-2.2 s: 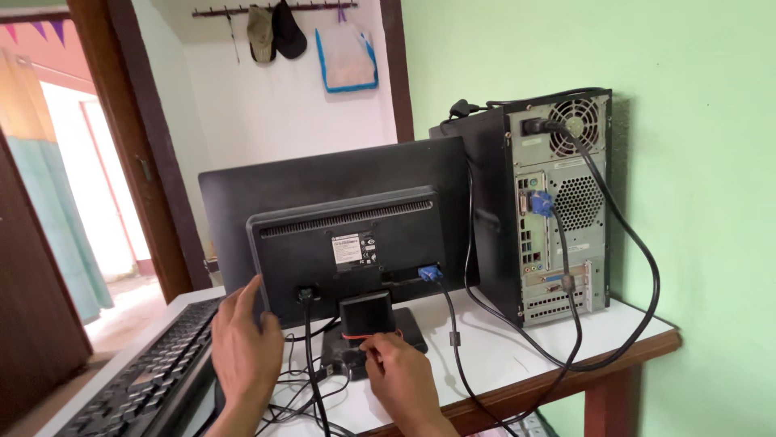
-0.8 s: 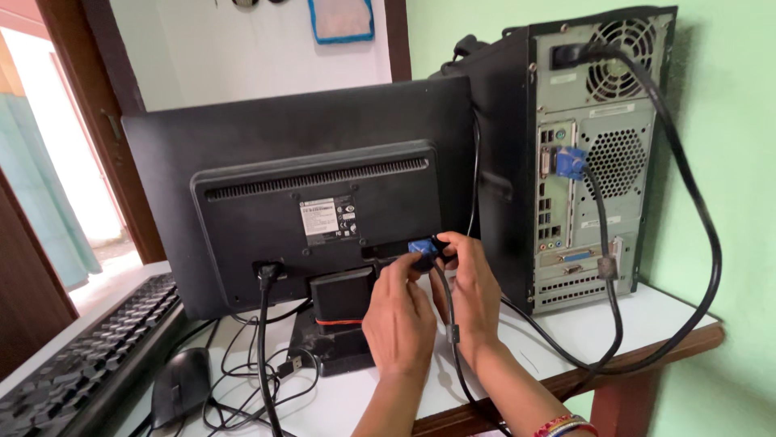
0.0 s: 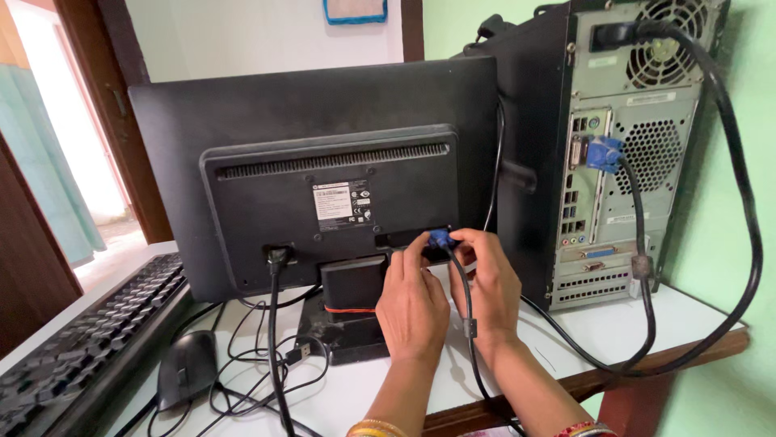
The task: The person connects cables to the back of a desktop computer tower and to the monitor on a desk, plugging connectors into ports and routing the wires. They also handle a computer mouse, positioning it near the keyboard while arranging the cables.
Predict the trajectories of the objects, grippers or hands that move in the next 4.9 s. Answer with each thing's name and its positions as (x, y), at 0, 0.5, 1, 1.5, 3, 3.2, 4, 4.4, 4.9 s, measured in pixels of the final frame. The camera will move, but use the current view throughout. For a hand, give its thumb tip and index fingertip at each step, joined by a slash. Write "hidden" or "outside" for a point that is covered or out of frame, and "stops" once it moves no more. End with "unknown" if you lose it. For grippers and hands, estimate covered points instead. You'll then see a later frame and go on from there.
thin black USB cable: (264, 367) (264, 367) (264, 367) (266, 386) (379, 267) (368, 258) (301, 379) (318, 356) (361, 308)
left hand: (425, 271)/(424, 236) (359, 343)/(356, 306) (195, 419)/(207, 379) (175, 433)/(182, 375) outside/(281, 428) (246, 436)/(255, 407) (269, 368)/(271, 331) (270, 379)/(280, 349) (232, 422)/(245, 379)
right hand: (458, 257)/(461, 235) (371, 290)/(359, 285) (291, 396)/(282, 385) (256, 390)/(256, 375) (506, 273)/(506, 258) (486, 288)/(488, 266) (292, 387)/(283, 389) (333, 355)/(328, 363) (367, 292)/(364, 300)

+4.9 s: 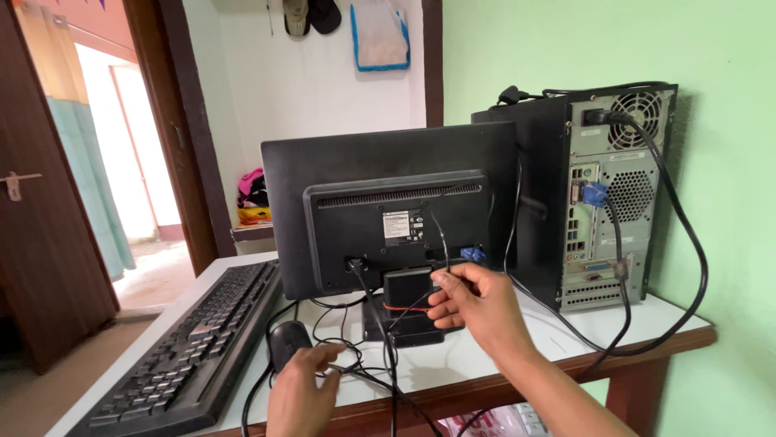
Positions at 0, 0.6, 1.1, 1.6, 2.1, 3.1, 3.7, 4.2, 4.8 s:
thin black USB cable: (418, 297) (402, 310) (379, 316) (380, 363) (379, 377) (333, 360) (415, 316) (535, 357) (578, 325)
left hand: (336, 374)/(340, 346) (374, 353)/(364, 327) (347, 376)/(346, 348) (377, 378)/(368, 329) (376, 380)/(379, 362) (307, 372)/(313, 323) (430, 371)/(445, 330) (510, 355)/(521, 329) (494, 288)/(514, 307)
right hand: (439, 274)/(434, 283) (416, 292)/(410, 298) (387, 304)/(385, 314) (413, 360)/(408, 356) (398, 377)/(393, 371) (364, 353)/(361, 325) (429, 372)/(419, 351) (554, 326)/(542, 301) (600, 314)/(589, 289)

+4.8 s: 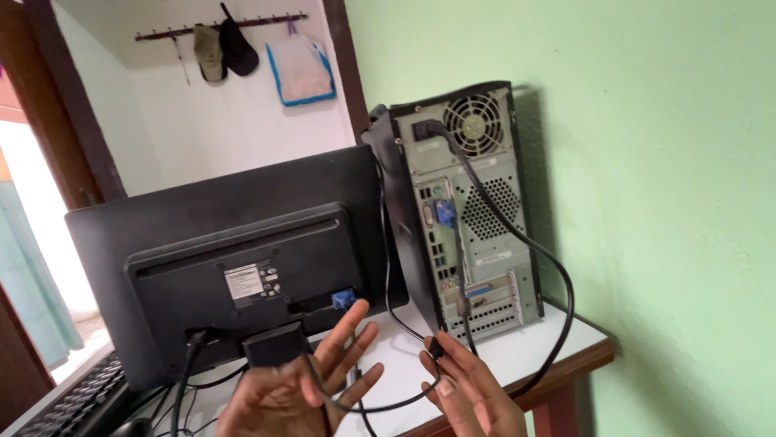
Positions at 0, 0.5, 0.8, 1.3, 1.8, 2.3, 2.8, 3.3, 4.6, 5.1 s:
thin black USB cable: (394, 404) (434, 375) (434, 369) (429, 342) (436, 377) (473, 374) (470, 341) (461, 293) (439, 296) (450, 288)
left hand: (286, 373)/(300, 399) (374, 364)/(368, 389) (424, 355)/(405, 367) (423, 327)/(430, 349) (444, 341)/(447, 345) (463, 372)/(459, 371) (437, 325)/(413, 289) (433, 334)/(411, 277) stops
right hand: (448, 373)/(451, 337) (453, 385)/(443, 336) (453, 411)/(440, 346) (476, 391)/(471, 334) (505, 367)/(494, 342) (486, 378)/(478, 343) (456, 321)/(456, 292) (443, 285)/(448, 266) (422, 271)/(426, 255) (432, 272)/(435, 256)

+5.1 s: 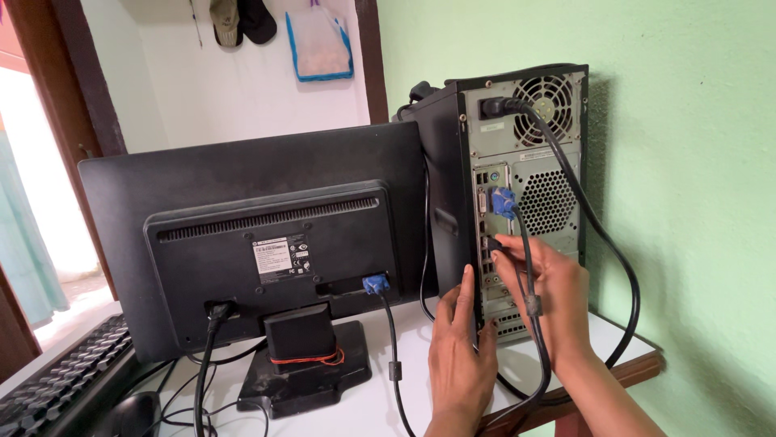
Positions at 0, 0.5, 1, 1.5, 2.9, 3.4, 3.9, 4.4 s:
thin black USB cable: (515, 277) (514, 287) (507, 288) (519, 275) (517, 267) (510, 285) (507, 259) (500, 256)
right hand: (497, 257)/(499, 240) (496, 272)/(502, 254) (491, 274)/(497, 254) (499, 258)/(505, 239) (505, 253)/(504, 240) (498, 260)/(505, 245) (492, 253)/(493, 234) (486, 254)/(488, 236)

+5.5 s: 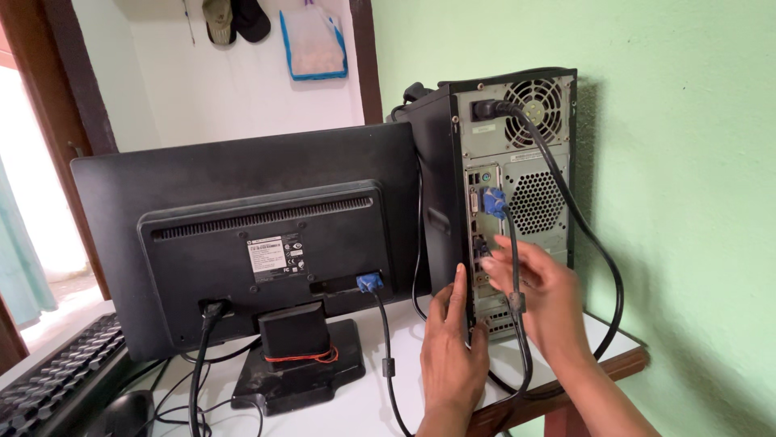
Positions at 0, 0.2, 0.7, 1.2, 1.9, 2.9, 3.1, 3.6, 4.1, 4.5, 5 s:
left hand: (480, 330)/(456, 261) (477, 327)/(456, 263) (472, 355)/(489, 308) (496, 416)/(517, 338) (482, 350)/(480, 286) (470, 276)/(471, 213) (462, 260)/(467, 199) (473, 242)/(481, 180) (476, 252)/(483, 187) (478, 268)/(483, 194) (468, 285)/(471, 203)
right hand: (492, 264)/(494, 239) (536, 286)/(521, 281) (559, 344)/(535, 337) (520, 359)/(527, 323) (545, 283)/(529, 264) (496, 205)/(512, 200) (497, 199)/(514, 201) (498, 195)/(513, 201) (497, 200)/(517, 198) (496, 198)/(514, 201) (496, 194)/(513, 195)

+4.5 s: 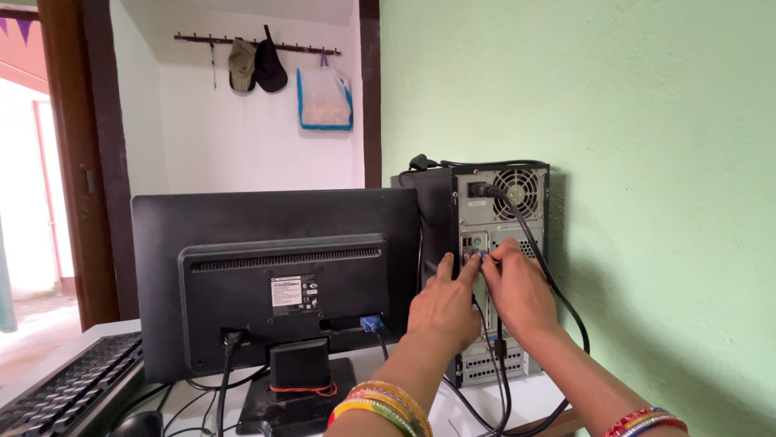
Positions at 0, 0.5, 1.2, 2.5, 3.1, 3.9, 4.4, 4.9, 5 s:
left hand: (467, 314)/(474, 255) (459, 328)/(464, 261) (459, 292)/(461, 235) (480, 271)/(470, 241) stops

